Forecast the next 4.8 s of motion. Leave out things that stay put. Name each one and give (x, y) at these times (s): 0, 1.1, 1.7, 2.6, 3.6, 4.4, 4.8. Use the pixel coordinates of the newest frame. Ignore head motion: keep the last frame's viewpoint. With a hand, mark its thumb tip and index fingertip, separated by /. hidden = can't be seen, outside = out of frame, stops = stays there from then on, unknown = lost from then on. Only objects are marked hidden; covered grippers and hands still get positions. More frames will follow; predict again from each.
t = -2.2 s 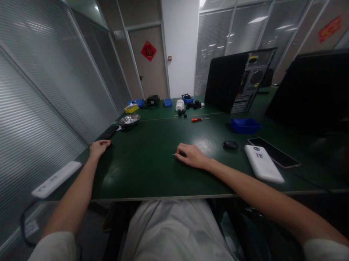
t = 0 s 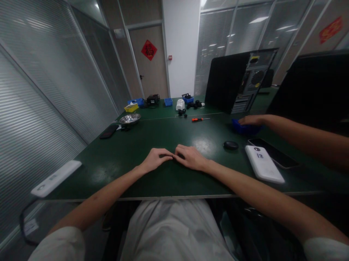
small black plastic knob: (173, 157) (169, 155) (118, 143) (105, 145) (106, 144) (104, 143) (158, 147)
left hand: (172, 158)/(175, 157) (169, 158)/(171, 156) (119, 144)/(119, 141) (104, 146)/(105, 144) (104, 146)/(106, 144) (106, 146)/(105, 146) (155, 148)/(157, 147)

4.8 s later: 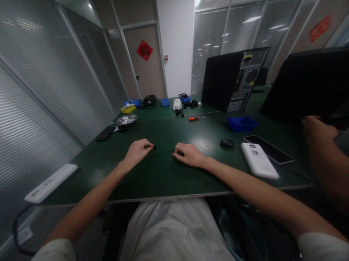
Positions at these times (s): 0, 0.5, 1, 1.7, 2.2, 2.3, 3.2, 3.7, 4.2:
small black plastic knob: (155, 147) (169, 154) (170, 155) (171, 156) (171, 155) (171, 154) (172, 156) (130, 145) (98, 148)
left hand: (152, 148)/(154, 147) (167, 156)/(169, 152) (168, 156)/(170, 154) (170, 158)/(172, 156) (170, 154)/(172, 155) (169, 153)/(171, 154) (171, 158)/(173, 155) (130, 146)/(131, 144) (98, 149)/(97, 147)

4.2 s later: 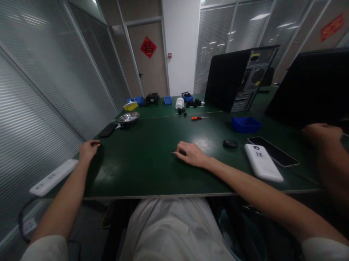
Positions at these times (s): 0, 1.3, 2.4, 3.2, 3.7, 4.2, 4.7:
small black plastic knob: (100, 145) (97, 145) (97, 146) (115, 141) (176, 153) (173, 152) (173, 152)
left hand: (100, 145)/(99, 143) (99, 145)/(97, 143) (97, 145)/(96, 147) (114, 142)/(114, 142) (177, 156)/(176, 154) (172, 154)/(174, 152) (171, 153)/(174, 151)

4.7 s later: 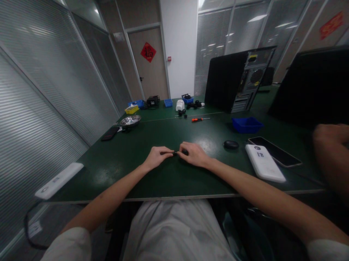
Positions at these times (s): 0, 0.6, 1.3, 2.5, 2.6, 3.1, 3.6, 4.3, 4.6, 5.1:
small black plastic knob: (174, 154) (175, 155) (175, 154) (172, 155) (161, 150) (99, 149) (98, 149) stops
left hand: (172, 155)/(175, 153) (174, 157)/(176, 155) (173, 154)/(175, 154) (170, 157)/(173, 155) (159, 152)/(161, 149) (99, 149)/(100, 147) (99, 148)/(99, 147) unknown

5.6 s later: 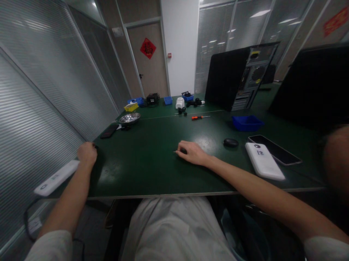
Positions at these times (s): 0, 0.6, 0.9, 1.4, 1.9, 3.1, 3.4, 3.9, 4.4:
small black plastic knob: (95, 146) (104, 145) (149, 146) (173, 152) (173, 153) (171, 152) (170, 153) (171, 152) (120, 142)
left hand: (95, 147)/(94, 146) (105, 145)/(104, 145) (147, 147)/(148, 147) (171, 154)/(174, 149) (171, 154)/(173, 152) (170, 150)/(172, 150) (168, 150)/(172, 150) (169, 154)/(171, 151) (120, 144)/(121, 141)

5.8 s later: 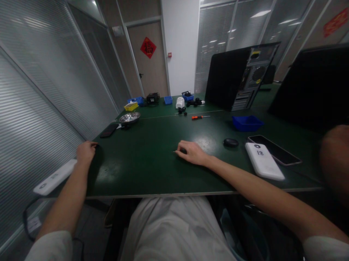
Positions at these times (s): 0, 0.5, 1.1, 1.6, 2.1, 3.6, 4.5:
small black plastic knob: (97, 146) (96, 146) (97, 146) (140, 142) (172, 153) (172, 154) (171, 152)
left hand: (95, 147)/(97, 144) (96, 147)/(97, 145) (97, 147)/(96, 146) (138, 143)/(139, 142) (170, 155)/(171, 152) (171, 156)/(173, 155) (170, 150)/(172, 151)

